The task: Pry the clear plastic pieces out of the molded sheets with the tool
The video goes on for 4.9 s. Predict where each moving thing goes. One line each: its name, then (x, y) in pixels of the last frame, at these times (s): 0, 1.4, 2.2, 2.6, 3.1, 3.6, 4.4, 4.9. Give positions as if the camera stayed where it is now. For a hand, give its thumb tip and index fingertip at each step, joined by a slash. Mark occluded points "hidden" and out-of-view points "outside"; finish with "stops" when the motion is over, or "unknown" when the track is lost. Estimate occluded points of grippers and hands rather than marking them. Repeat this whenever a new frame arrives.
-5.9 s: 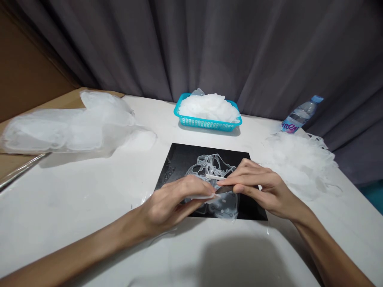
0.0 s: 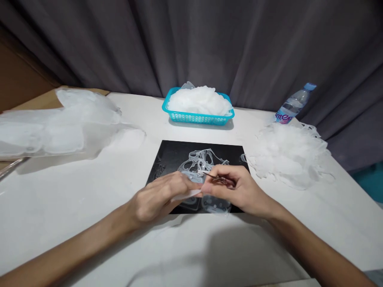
pink-handled thread snips: hidden (239, 134) (236, 137) (236, 143) stops
white pen-shaped tool: (203, 171) (203, 171) (203, 171) (203, 171) (206, 167) (224, 158) (234, 179) (230, 186)
clear molded plastic sheet: (205, 183) (205, 183) (201, 189) (194, 187) (194, 178) (191, 166) (185, 164) (185, 164)
clear plastic piece: (191, 193) (177, 94) hidden hidden hidden hidden hidden hidden
left hand: (190, 198)/(200, 196) (186, 88)/(179, 94) (196, 187)/(199, 172) (190, 178)/(189, 170) (183, 167)/(180, 168) (190, 176)/(193, 170) (194, 205)/(207, 185) (194, 204)/(207, 186)
right hand: (201, 188)/(207, 192) (238, 139)/(235, 136) (245, 146)/(237, 138) (220, 162)/(221, 159) (216, 168)/(217, 170) (221, 160)/(226, 159) (212, 179)/(209, 181) (210, 186)/(207, 186)

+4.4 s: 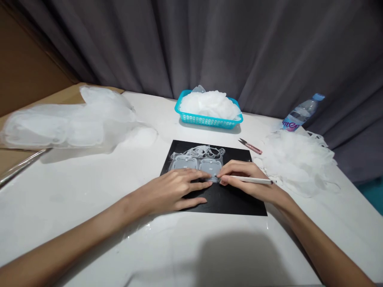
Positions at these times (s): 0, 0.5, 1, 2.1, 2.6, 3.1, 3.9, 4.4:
white pen-shaped tool: (247, 179) (244, 185) (243, 185) (244, 194) (240, 203) (233, 206) (265, 160) (247, 218)
clear molded plastic sheet: (199, 163) (199, 163) (199, 163) (199, 163) (199, 163) (195, 162) (214, 163) (207, 163)
left hand: (204, 202)/(216, 185) (204, 201)/(217, 186) (205, 202)/(217, 187) (205, 200)/(216, 186) (204, 199)/(214, 187) (209, 176)/(206, 194) (203, 190)/(196, 199) (205, 163)/(210, 186)
right hand: (223, 178)/(220, 180) (221, 185)/(218, 185) (220, 185)/(215, 186) (222, 185)/(218, 191) (217, 185)/(213, 182) (214, 185)/(204, 175) (244, 145)/(238, 149) (215, 195)/(201, 187)

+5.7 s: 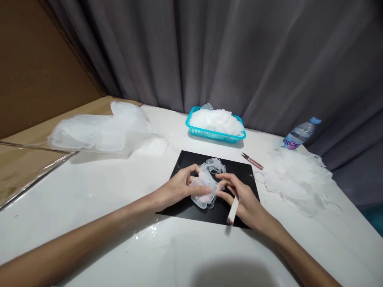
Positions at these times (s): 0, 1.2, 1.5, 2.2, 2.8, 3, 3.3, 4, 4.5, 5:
white pen-shaped tool: (233, 210) (237, 196) (258, 190) (236, 205) (243, 208) (249, 211) (234, 207) (243, 219) (245, 212) (242, 212)
clear molded plastic sheet: (209, 178) (212, 175) (213, 176) (215, 179) (225, 175) (226, 176) (230, 177) (231, 180) stops
clear plastic piece: (202, 194) (201, 186) (203, 188) (208, 202) (213, 190) (212, 190) (212, 190) (212, 192) (211, 192) (210, 204)
left hand: (213, 190)/(203, 180) (212, 190)/(207, 178) (213, 185)/(211, 178) (215, 204)/(215, 193) (208, 189)/(214, 192) (207, 188)/(215, 191) (208, 190)/(215, 190) (215, 195)/(214, 196) (213, 196)/(212, 194) (225, 204)/(219, 206)
right hand: (218, 192)/(214, 179) (222, 183)/(217, 183) (258, 171)/(229, 178) (221, 189)/(219, 187) (226, 193)/(220, 192) (225, 194)/(223, 194) (223, 199)/(225, 197) (230, 198)/(221, 195) (224, 202)/(224, 200) (227, 202)/(227, 205)

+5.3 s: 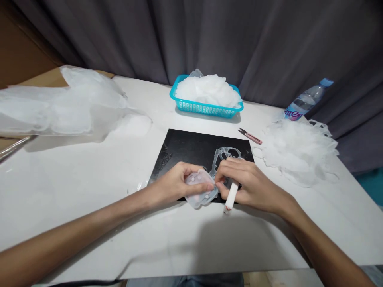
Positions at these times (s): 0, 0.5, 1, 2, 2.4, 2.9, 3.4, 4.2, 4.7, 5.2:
white pen-shaped tool: (231, 197) (245, 175) (236, 191) (218, 204) (225, 200) (227, 191) (233, 192) (241, 167) (233, 205) (241, 205)
clear molded plastic sheet: (225, 159) (230, 170) (225, 174) (229, 160) (228, 160) (233, 162) (231, 161) (235, 172) (224, 159) (224, 159)
clear plastic piece: (200, 189) (199, 177) (194, 176) (192, 187) (192, 176) (193, 175) (192, 179) (197, 207) (197, 179) (200, 176)
left hand: (216, 188)/(207, 192) (208, 167)/(201, 172) (203, 174)/(201, 174) (208, 176)/(199, 179) (203, 160)/(197, 164) (202, 159)/(196, 161) (204, 186)/(196, 171) (210, 211)/(201, 196) (206, 185)/(201, 178) (206, 184)/(208, 180)
right hand: (221, 185)/(223, 190) (237, 166)/(240, 169) (218, 181)/(214, 177) (209, 189)/(211, 193) (218, 181)/(221, 188) (207, 184)/(202, 166) (214, 185)/(212, 187) (229, 157)/(229, 161) (208, 189)/(210, 187) (215, 181)/(214, 182)

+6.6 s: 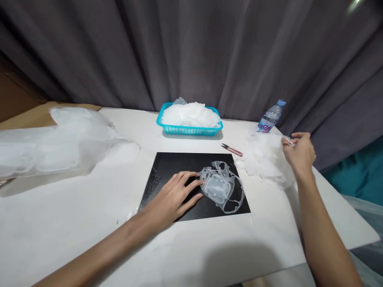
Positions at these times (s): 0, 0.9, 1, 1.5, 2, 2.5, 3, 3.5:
white pen-shaped tool: hidden (218, 181) (219, 174) (231, 162) (218, 190) (215, 206) (211, 207) (226, 184)
clear molded plastic sheet: (220, 187) (204, 187) (203, 189) (210, 187) (203, 174) (198, 178) (197, 179) (206, 186)
left hand: (200, 194)/(205, 184) (193, 180)/(178, 183) (194, 181)/(183, 180) (200, 196)/(204, 195) (189, 182)/(195, 177) (181, 181)/(178, 183) (184, 179)/(188, 178) (196, 193)/(196, 202)

